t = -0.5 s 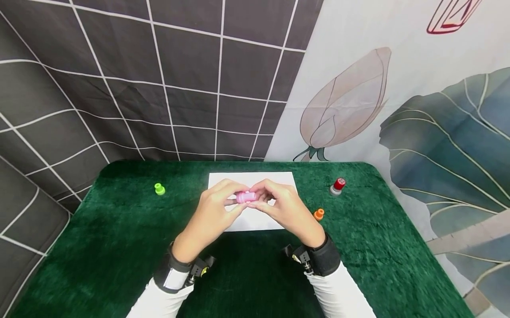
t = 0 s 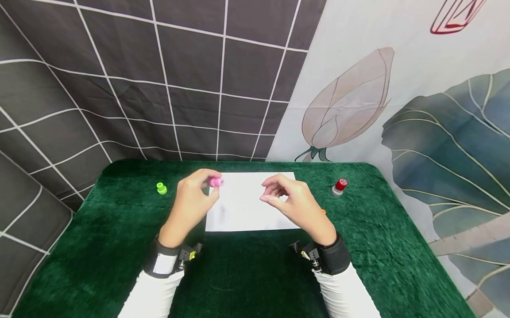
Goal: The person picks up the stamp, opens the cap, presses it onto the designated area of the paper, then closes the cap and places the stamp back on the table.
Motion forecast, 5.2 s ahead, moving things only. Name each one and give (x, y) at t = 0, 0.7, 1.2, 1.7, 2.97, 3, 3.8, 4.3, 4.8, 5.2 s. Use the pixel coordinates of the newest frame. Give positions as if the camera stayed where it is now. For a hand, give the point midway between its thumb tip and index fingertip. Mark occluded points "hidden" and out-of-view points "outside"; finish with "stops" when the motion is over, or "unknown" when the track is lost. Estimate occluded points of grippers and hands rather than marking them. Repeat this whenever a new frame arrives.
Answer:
small pink stamp: (216, 183) (189, 181) (187, 187) (186, 187) hidden hidden (188, 188) stops
small orange stamp: (324, 212) (324, 212) (324, 212) (324, 212) (322, 212) (322, 212) (312, 195) (299, 185) (284, 189) (280, 190)
small orange stamp cap: (319, 218) (319, 218) (319, 218) (319, 218) (318, 216) (318, 216) (306, 197) (289, 186) (274, 189) (269, 192)
left hand: (221, 182) (192, 179) (190, 186) (190, 186) (212, 188) (213, 189) (237, 192) (257, 186) (275, 188) (276, 193)
right hand: (265, 194) (291, 193) (305, 198) (313, 197) (321, 216) (321, 217) (313, 199) (299, 190) (285, 193) (279, 194)

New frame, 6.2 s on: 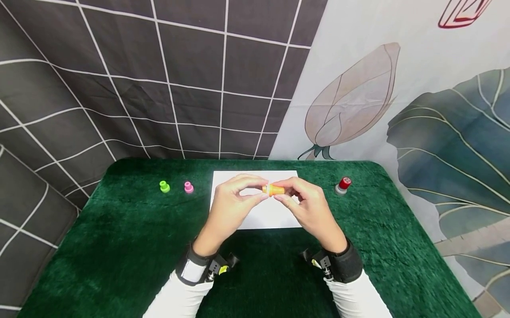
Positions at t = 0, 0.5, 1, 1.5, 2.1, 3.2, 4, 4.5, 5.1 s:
small orange stamp: (276, 190) (284, 185) (274, 190) (265, 196) (262, 202) (265, 195) (283, 178) (279, 185) (273, 189)
small orange stamp cap: (265, 189) (242, 178) (234, 176) (229, 174) (229, 174) (229, 172) (244, 180) (257, 187) (261, 190)
left hand: (269, 189) (249, 178) (240, 176) (234, 174) (234, 174) (234, 174) (251, 180) (264, 188) (268, 191)
right hand: (280, 192) (284, 188) (275, 193) (268, 196) (266, 199) (268, 197) (288, 179) (284, 188) (278, 193)

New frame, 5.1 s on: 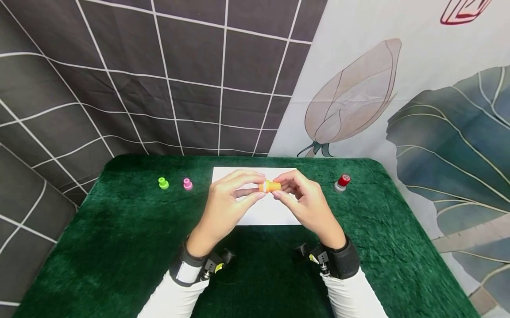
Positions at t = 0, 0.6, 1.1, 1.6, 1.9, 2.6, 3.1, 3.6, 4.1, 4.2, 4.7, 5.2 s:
small orange stamp: (273, 186) (272, 188) (267, 189) (248, 187) (220, 185) (167, 201) (160, 206) stops
small orange stamp cap: (261, 187) (262, 190) (259, 192) (242, 189) (217, 189) (167, 206) (161, 209) stops
left hand: (268, 189) (270, 192) (269, 194) (254, 189) (227, 189) (170, 203) (163, 205) (164, 203) (181, 195) (187, 196) (213, 204) (229, 197)
right hand: (278, 190) (276, 193) (272, 192) (273, 189) (289, 187) (306, 197) (321, 190) (342, 171) (343, 172) (342, 174) (341, 182) (341, 182)

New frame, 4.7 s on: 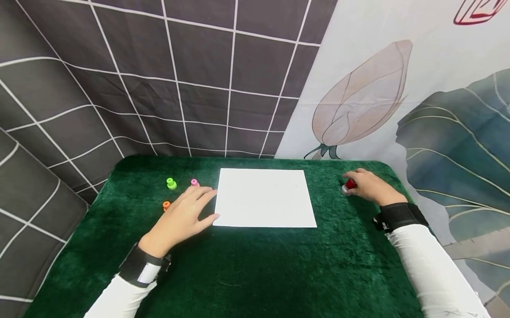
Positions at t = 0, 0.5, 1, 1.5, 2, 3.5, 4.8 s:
red and grey stamp: (351, 185) (349, 182) (331, 179) (311, 178) (295, 182) (286, 187) (304, 178)
grey stamp cap: (347, 190) (341, 187) (319, 183) (296, 180) (278, 183) (270, 186) (230, 168)
left hand: (219, 205) (235, 199) (250, 187) (269, 181) (281, 185) (275, 187) (235, 168)
right hand: (348, 184) (349, 185) (330, 180) (309, 179) (292, 185) (285, 189) (306, 179)

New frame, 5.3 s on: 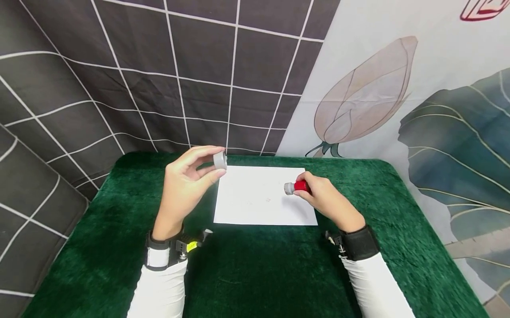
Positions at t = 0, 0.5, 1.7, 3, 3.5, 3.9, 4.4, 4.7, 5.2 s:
red and grey stamp: (297, 186) (297, 193) (292, 199) (295, 193) (306, 174) (307, 178) (299, 182) (296, 184) (294, 185)
grey stamp cap: (220, 161) (222, 161) (229, 163) (234, 165) (245, 171) (264, 180) (272, 186) (275, 188) (277, 189)
left hand: (224, 162) (226, 162) (234, 165) (240, 167) (251, 171) (269, 181) (279, 187) (283, 188) (284, 189)
right hand: (299, 189) (300, 197) (297, 198) (299, 192) (307, 173) (309, 175) (304, 178) (297, 181) (292, 185)

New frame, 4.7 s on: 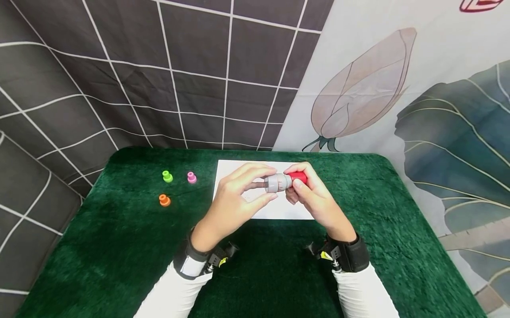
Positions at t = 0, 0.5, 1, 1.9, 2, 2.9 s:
red and grey stamp: (292, 180) (291, 181) (290, 184) (280, 185) (279, 185) (212, 184)
grey stamp cap: (272, 184) (273, 185) (273, 187) (266, 186) (266, 186) (208, 191)
left hand: (279, 184) (280, 185) (282, 189) (275, 186) (275, 186) (216, 187)
right hand: (294, 177) (289, 181) (288, 185) (280, 188) (280, 188) (311, 179)

